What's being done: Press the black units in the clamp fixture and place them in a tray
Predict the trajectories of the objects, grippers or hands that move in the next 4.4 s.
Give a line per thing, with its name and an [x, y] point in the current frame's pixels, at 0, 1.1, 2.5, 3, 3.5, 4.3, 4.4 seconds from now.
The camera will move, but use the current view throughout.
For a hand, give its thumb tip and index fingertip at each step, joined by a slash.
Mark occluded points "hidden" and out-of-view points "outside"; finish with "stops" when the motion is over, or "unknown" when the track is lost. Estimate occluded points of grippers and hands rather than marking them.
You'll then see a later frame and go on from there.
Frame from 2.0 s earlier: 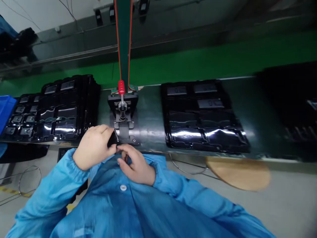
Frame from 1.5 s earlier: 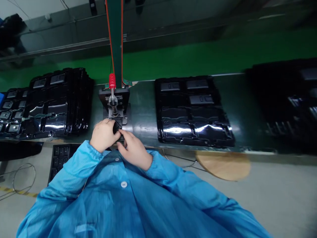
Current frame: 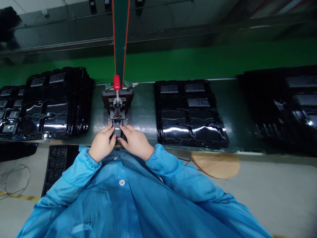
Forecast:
left hand: [115, 135]/[116, 128] [114, 135]/[115, 129] [133, 147]/[142, 131] unknown

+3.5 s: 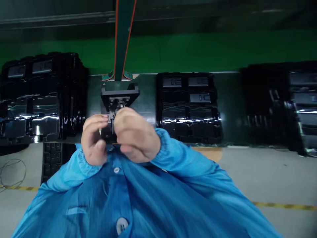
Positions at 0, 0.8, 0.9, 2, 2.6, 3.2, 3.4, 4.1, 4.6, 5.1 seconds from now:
black rectangular unit: hidden [117, 127] [117, 128] [121, 146] [164, 124] [174, 94] stops
right hand: [112, 145]/[113, 138] [146, 121]/[143, 124] [143, 127]/[140, 131] [129, 141]/[130, 138] [179, 120]/[180, 122] [186, 93]/[190, 95] [193, 97]/[195, 96] [141, 131]/[140, 132] [141, 129]/[142, 129] [137, 131]/[139, 131]

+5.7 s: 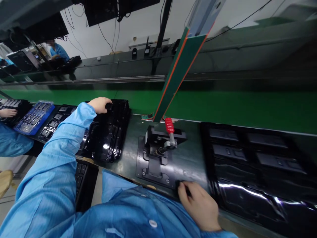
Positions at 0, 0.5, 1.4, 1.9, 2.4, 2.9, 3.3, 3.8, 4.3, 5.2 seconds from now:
black rectangular unit: [108, 106] [110, 103] [151, 175] [163, 170] [162, 168] [163, 169] [164, 174] [163, 172] [165, 173] [162, 170]
left hand: [105, 111]/[112, 103] [110, 108]/[113, 99] [148, 178]/[145, 165] [160, 172]/[155, 162] [160, 169]/[152, 158] [160, 169]/[152, 159] [161, 177]/[154, 162] [160, 172]/[153, 161] [154, 179]/[153, 165] [142, 183]/[146, 175]
right hand: [181, 183]/[181, 185] [180, 183]/[180, 185] [179, 191]/[178, 193] [181, 196]/[179, 199] [181, 198]/[180, 200] [181, 198]/[180, 201] [180, 198]/[179, 200] [178, 197]/[177, 199] [179, 198]/[178, 199] [222, 157]/[216, 148]

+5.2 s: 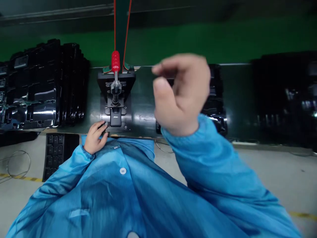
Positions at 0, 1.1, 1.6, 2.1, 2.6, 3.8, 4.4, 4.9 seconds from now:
black rectangular unit: [115, 118] [115, 118] [115, 118] [115, 118] [115, 117] [117, 118] [114, 128] [113, 134]
red-handled clamp lever: [115, 61] hidden hidden [120, 72] [115, 62] stops

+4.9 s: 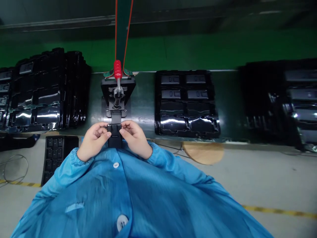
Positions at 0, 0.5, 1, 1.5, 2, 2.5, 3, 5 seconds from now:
black rectangular unit: [115, 136] [115, 132] [117, 135] [115, 138] [116, 123] stops
left hand: [113, 133]/[109, 125] [111, 128]/[108, 120] [113, 132]/[108, 119] [114, 134]/[111, 128] [113, 122]/[112, 120] [113, 121]/[113, 116] [114, 123]/[114, 117] unknown
right hand: [119, 130]/[120, 127] [120, 125]/[122, 118] [123, 127]/[124, 119] [120, 143]/[121, 126] [119, 130]/[118, 115] [117, 130]/[118, 115] [118, 128]/[118, 116] [99, 79]/[109, 84]

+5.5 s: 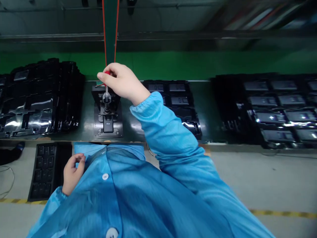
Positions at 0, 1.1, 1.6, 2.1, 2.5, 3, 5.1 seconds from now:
black rectangular unit: [108, 124] [108, 122] [110, 122] [111, 122] [115, 128] [145, 134] [174, 110]
red-handled clamp lever: [107, 74] [106, 79] [103, 75] [101, 69] [104, 77] stops
left hand: [84, 157]/[84, 156] [104, 130]/[102, 126] unknown
right hand: [96, 72]/[105, 78] [98, 65]/[103, 71] [92, 132]/[97, 130] [93, 76]/[99, 60] [123, 120]/[124, 113] [151, 126]/[151, 128] unknown

